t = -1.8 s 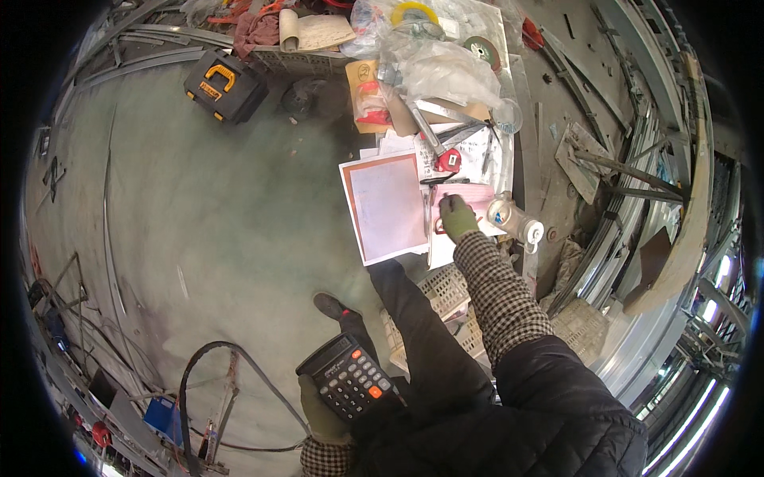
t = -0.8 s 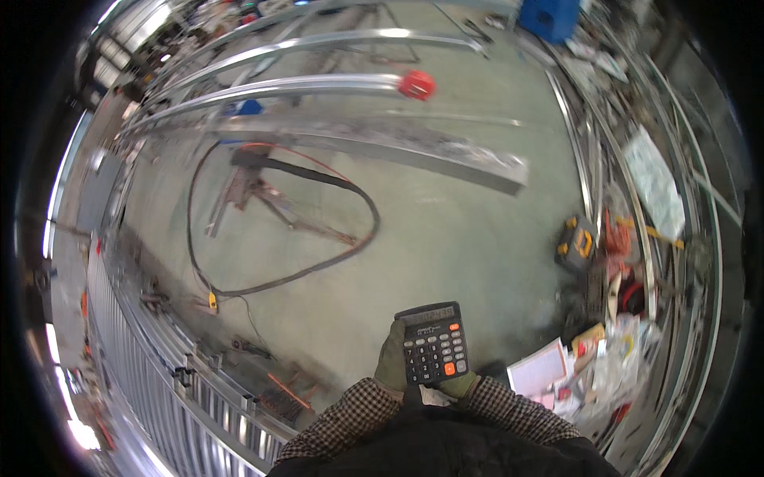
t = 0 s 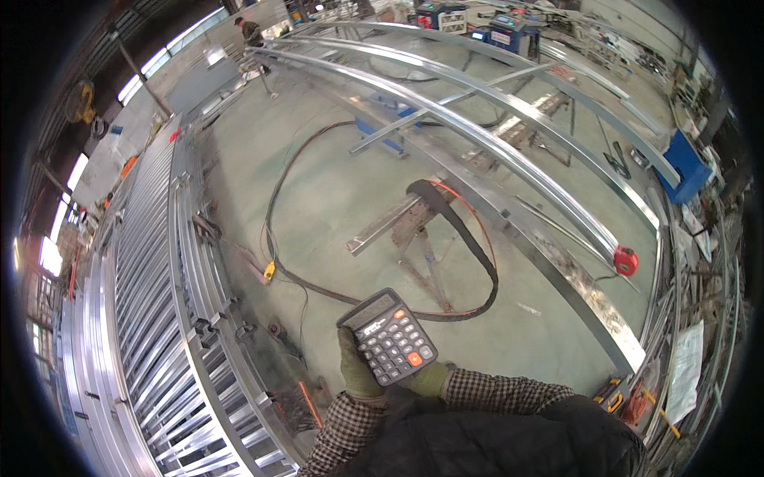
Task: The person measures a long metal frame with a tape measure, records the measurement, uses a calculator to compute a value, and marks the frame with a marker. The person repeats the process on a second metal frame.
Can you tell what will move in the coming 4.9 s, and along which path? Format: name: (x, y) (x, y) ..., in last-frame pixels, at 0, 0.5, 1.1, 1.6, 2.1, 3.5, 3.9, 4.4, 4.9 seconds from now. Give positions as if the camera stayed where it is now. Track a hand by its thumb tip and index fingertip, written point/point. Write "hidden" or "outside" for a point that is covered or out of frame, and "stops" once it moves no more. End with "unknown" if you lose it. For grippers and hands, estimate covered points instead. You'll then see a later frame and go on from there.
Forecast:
black calculator with orange keys: (388, 340) (265, 260) (262, 173) (304, 134) (324, 118) (339, 123) stops
black marker pen: hidden (357, 241) (346, 149) (379, 136) (386, 129) (381, 120) stops
left hand: (338, 330)/(369, 312) (236, 253)/(257, 244) (244, 159)/(267, 166) (295, 117)/(313, 128) (321, 101)/(336, 115) (337, 108)/(349, 124) stops
right hand: (389, 379)/(378, 360) (350, 247)/(348, 241) (351, 144)/(349, 140) (380, 129)/(377, 134) (381, 125)/(385, 126) (380, 119)/(384, 117) stops

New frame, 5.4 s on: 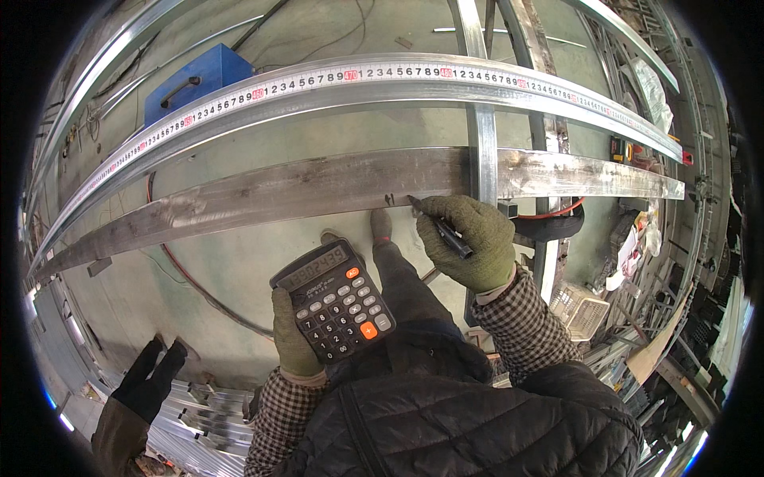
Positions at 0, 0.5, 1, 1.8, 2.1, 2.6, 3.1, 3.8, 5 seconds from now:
black calculator with orange keys: (335, 304) (336, 305) (335, 304) (326, 312) (322, 314) (318, 320) (319, 321) hidden (328, 310)
black marker pen: (442, 228) (448, 226) (467, 227) (477, 215) (475, 210) (475, 205) (474, 205) (472, 204) (460, 215)
left hand: (274, 289)/(322, 267) (273, 290)/(321, 267) (272, 289)/(322, 266) (249, 299)/(315, 260) (243, 301)/(306, 261) (240, 310)/(310, 266) (238, 311)/(306, 269) unknown
right hand: (417, 221)/(426, 206) (421, 221)/(433, 206) (444, 217)/(452, 203) (459, 201)/(460, 201) (457, 196)/(459, 196) (456, 192)/(458, 193) (456, 190)/(458, 192) (454, 191)/(455, 193) (441, 207)/(445, 198)

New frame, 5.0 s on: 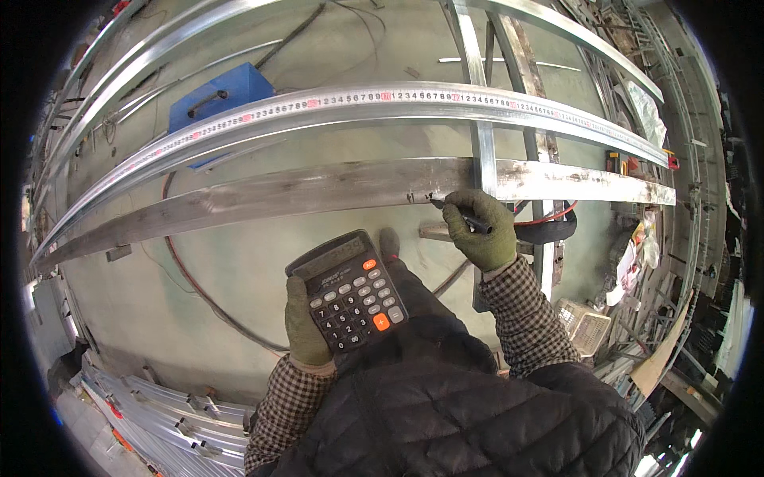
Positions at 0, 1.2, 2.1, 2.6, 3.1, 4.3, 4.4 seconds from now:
black calculator with orange keys: (349, 293) (350, 282) (344, 276) (344, 281) (346, 289) stops
left hand: (289, 275)/(341, 256) (295, 261)/(341, 248) (279, 254)/(336, 231) (274, 262)/(331, 234) (279, 271)/(337, 244) stops

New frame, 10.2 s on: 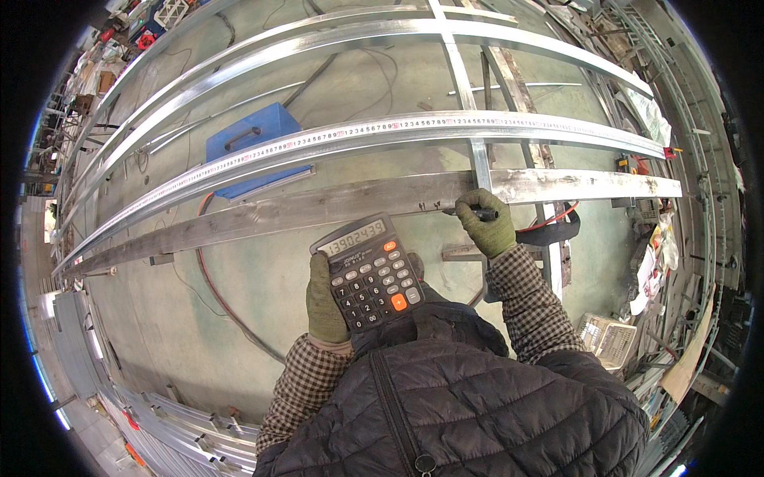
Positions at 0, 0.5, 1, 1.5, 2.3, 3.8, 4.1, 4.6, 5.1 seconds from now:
black calculator with orange keys: (369, 274) (368, 275) (368, 275) (368, 275) (364, 277) (352, 281) stops
black marker pen: (469, 212) (468, 212) (468, 211) (468, 211) (466, 215) (434, 227) (435, 225) (434, 224) (442, 223)
right hand: (456, 206)/(458, 206) (456, 206)/(458, 205) (456, 205)/(457, 205) (455, 205)/(456, 204) (450, 212)/(454, 207) (423, 225)/(426, 213) (422, 223)/(425, 211) (424, 222)/(428, 211) (433, 219)/(436, 207)

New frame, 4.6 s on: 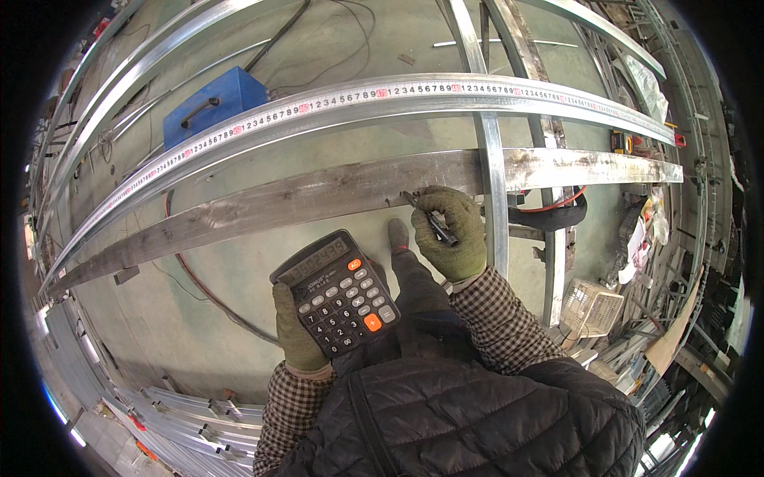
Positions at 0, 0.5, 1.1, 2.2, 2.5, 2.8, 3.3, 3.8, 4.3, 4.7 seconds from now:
black calculator with orange keys: (337, 296) (336, 296) (335, 296) (336, 310) (338, 332) (336, 356) (328, 370) (286, 399) (286, 418) (293, 414)
black marker pen: (432, 218) (441, 215) (449, 212) (495, 248) (485, 245) (499, 338) (454, 414) outside (362, 447) (381, 448)
left hand: (275, 283)/(322, 258) (274, 284)/(322, 259) (274, 284)/(320, 259) (275, 297)/(322, 272) (273, 330)/(315, 293) (277, 365)/(311, 322) (265, 385)/(291, 343) (228, 414)/(252, 369) (226, 430)/(251, 380) (230, 427)/(260, 376)
right hand: (419, 214)/(424, 202) (429, 209)/(434, 196) (436, 205)/(442, 190) (491, 240)/(489, 227) (475, 239)/(471, 226) (479, 342)/(471, 327) outside outside (334, 444)/(327, 451) (353, 454)/(348, 459)

